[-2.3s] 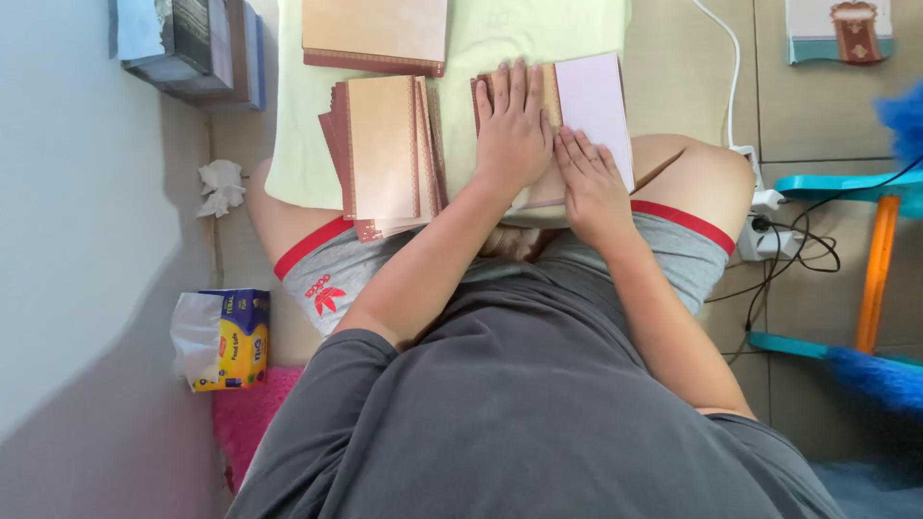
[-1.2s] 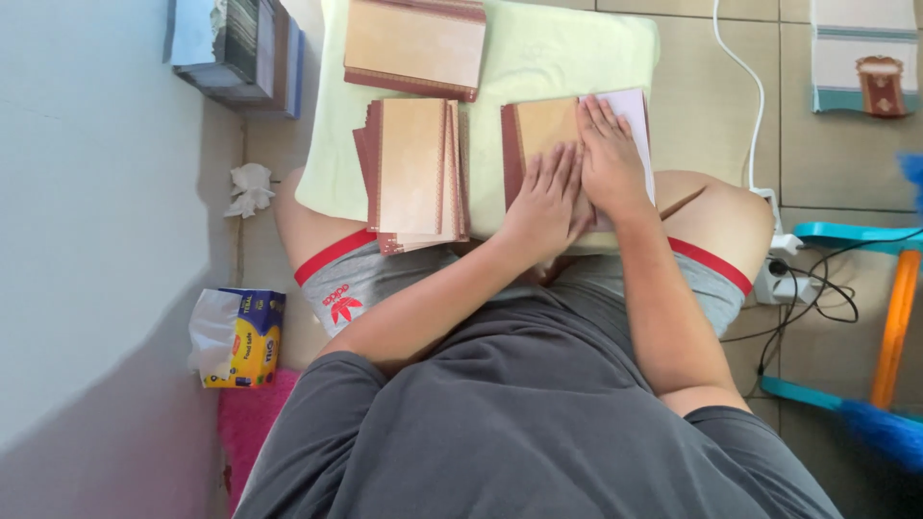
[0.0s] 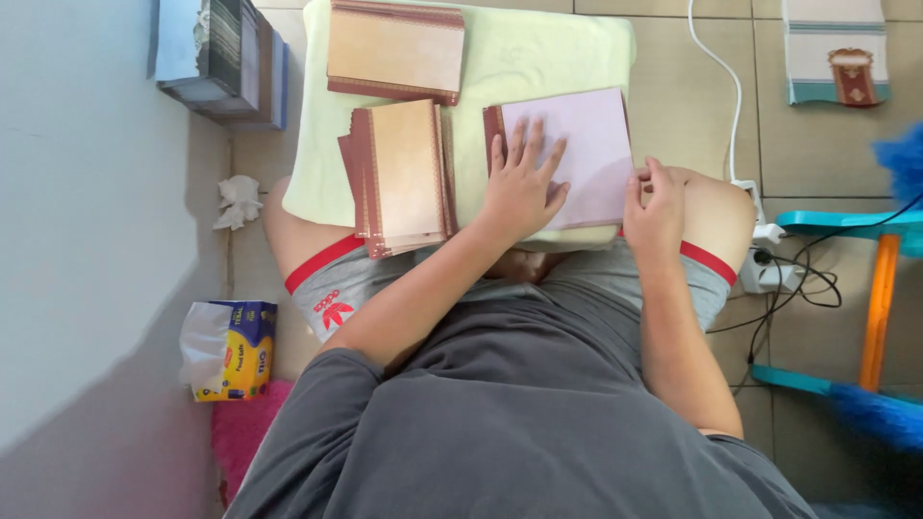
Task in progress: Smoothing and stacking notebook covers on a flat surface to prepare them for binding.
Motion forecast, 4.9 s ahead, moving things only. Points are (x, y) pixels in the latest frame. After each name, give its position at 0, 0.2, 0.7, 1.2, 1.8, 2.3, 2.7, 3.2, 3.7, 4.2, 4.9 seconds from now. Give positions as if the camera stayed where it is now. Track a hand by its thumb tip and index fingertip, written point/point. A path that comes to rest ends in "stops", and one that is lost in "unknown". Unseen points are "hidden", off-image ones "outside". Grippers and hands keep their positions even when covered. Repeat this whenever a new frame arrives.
tan cover with maroon border: (562, 160) (562, 163) (557, 153) (534, 161) stops
left hand: (566, 187)/(562, 140) (572, 199)/(578, 151) (551, 161)/(534, 106) (559, 146)/(560, 100) (560, 146)/(551, 100) (562, 141)/(549, 99) stops
right hand: (631, 180)/(647, 159) (616, 191)/(635, 165) (566, 213)/(564, 166) (573, 211)/(558, 171) (573, 200)/(565, 160) (561, 142)/(557, 108) (572, 175)/(571, 138) (579, 188)/(579, 147) (569, 136)/(568, 99) (575, 142)/(565, 105) (570, 147)/(569, 112)

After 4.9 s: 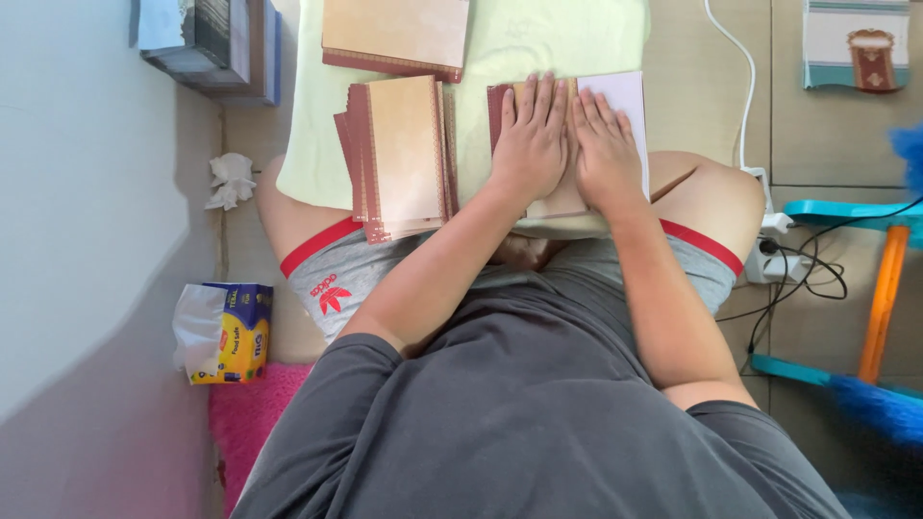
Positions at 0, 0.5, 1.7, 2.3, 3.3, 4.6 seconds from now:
tan cover with maroon border: (539, 148) (539, 149) (541, 150) (540, 150) (539, 151) (410, 154)
left hand: (568, 127)/(559, 82) (570, 124)/(571, 76) (562, 122)/(547, 77) (564, 122)/(551, 77) (552, 135)/(554, 85) (571, 167)/(583, 130)
right hand: (576, 137)/(576, 100) (584, 193)/(584, 149) (578, 146)/(570, 107) (575, 126)/(567, 89) (588, 188)/(588, 146) (596, 190)/(594, 159)

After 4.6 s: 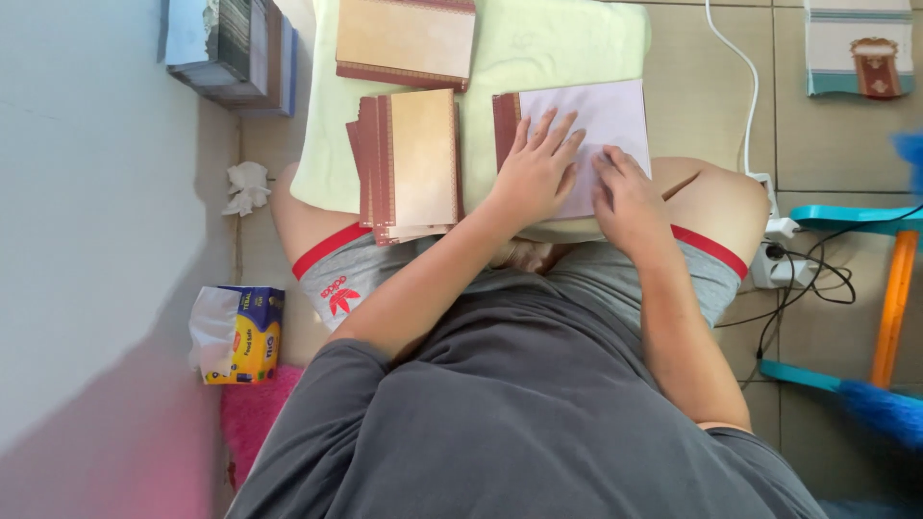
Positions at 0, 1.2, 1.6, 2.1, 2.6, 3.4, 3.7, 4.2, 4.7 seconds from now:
tan cover with maroon border: (575, 151) (578, 139) (545, 144) stops
left hand: (571, 166)/(582, 130) (579, 142)/(572, 125) (556, 134)/(517, 73) (571, 132)/(567, 84) (572, 129)/(562, 81) (567, 128)/(558, 81) (569, 125)/(559, 82) (568, 126)/(557, 78) (567, 126)/(562, 75)
right hand: (595, 189)/(594, 158) (586, 187)/(618, 137) (574, 185)/(577, 144) (578, 166)/(574, 129) (584, 191)/(585, 148) (582, 200)/(577, 158) (570, 122)/(572, 84) (582, 181)/(581, 138) (582, 178)/(581, 135)

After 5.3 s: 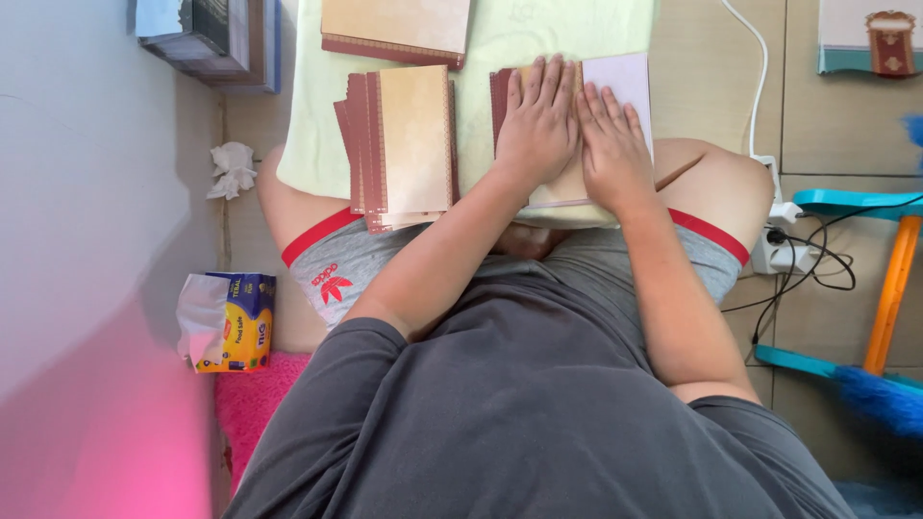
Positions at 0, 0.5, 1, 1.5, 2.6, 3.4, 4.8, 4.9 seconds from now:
tan cover with maroon border: (547, 136) (548, 133) (554, 127) (554, 140) (426, 143) (402, 145) stops
left hand: (574, 111)/(564, 62) (577, 109)/(564, 62) (586, 91)/(587, 44) (584, 203)/(579, 148) (449, 224)/(461, 171) (583, 162)/(592, 116) (588, 141)/(591, 129) (586, 141)/(591, 130)
right hand: (583, 137)/(579, 94) (582, 117)/(576, 76) (597, 185)/(599, 142) (593, 112)/(590, 70) (608, 101)/(604, 68) (640, 165)/(656, 138) (602, 191)/(599, 153) (602, 192)/(600, 152)

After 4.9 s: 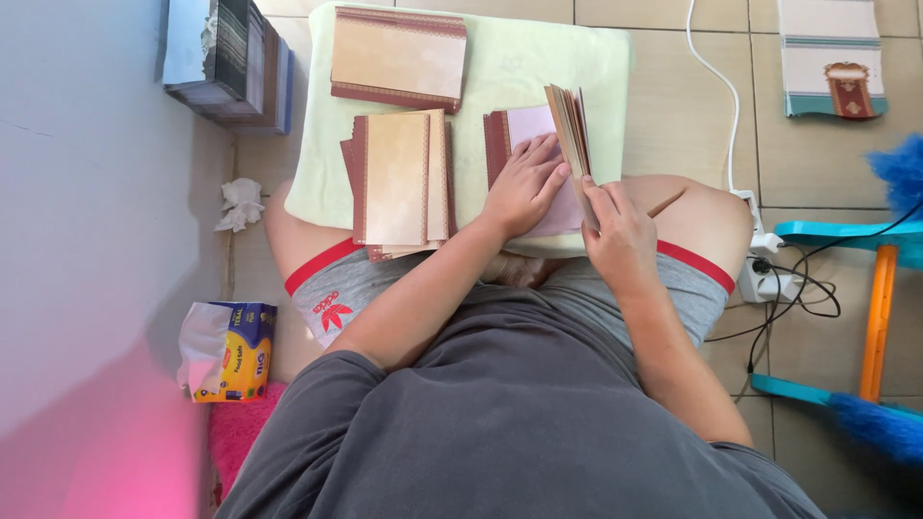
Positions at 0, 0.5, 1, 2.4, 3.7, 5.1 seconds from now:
tan cover with maroon border: (561, 157) (570, 162) (566, 158) (570, 157) (563, 152) (533, 161)
left hand: (568, 169)/(574, 158) (550, 165)/(565, 136) (567, 169)/(565, 149) (565, 181)/(574, 149) (567, 174)/(563, 159) (554, 144)/(546, 99)
right hand: (586, 216)/(582, 179) (602, 215)/(620, 180) (607, 196)/(635, 158) (617, 204)/(647, 161) (588, 212)/(584, 154) (569, 176)/(567, 139)

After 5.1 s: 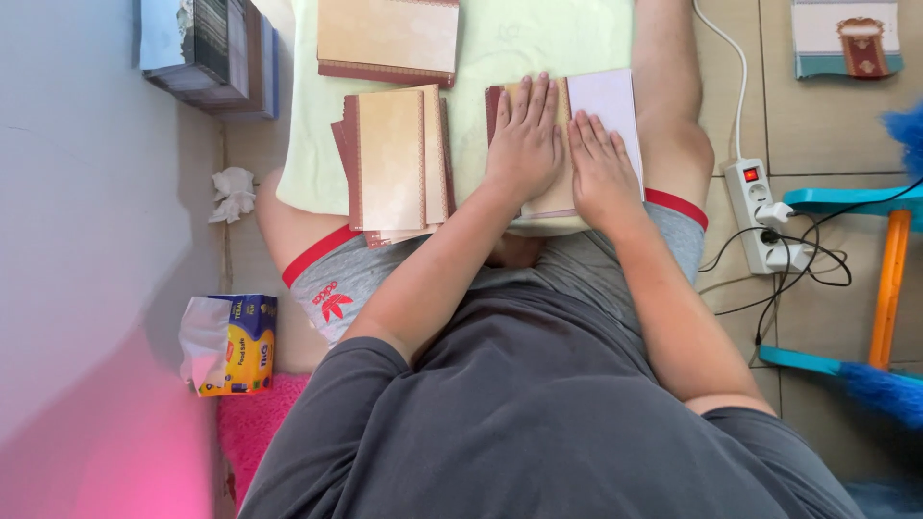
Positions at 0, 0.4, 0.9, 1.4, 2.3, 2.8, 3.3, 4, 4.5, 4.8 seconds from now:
tan cover with maroon border: (537, 148) (535, 146) (541, 145) (582, 134) (574, 139) (547, 146) stops
left hand: (558, 130)/(548, 83) (555, 127)/(547, 80) (529, 115)/(515, 69) (557, 123)/(536, 106) (524, 127)/(491, 78) (568, 130)/(564, 86) stops
right hand: (575, 163)/(572, 124) (578, 172)/(574, 130) (576, 146)/(591, 110) (601, 140)/(598, 131) (593, 145)/(616, 105) (583, 163)/(582, 122) (592, 185)/(582, 142) (585, 167)/(577, 128) (589, 195)/(584, 150) (578, 119)/(575, 79)

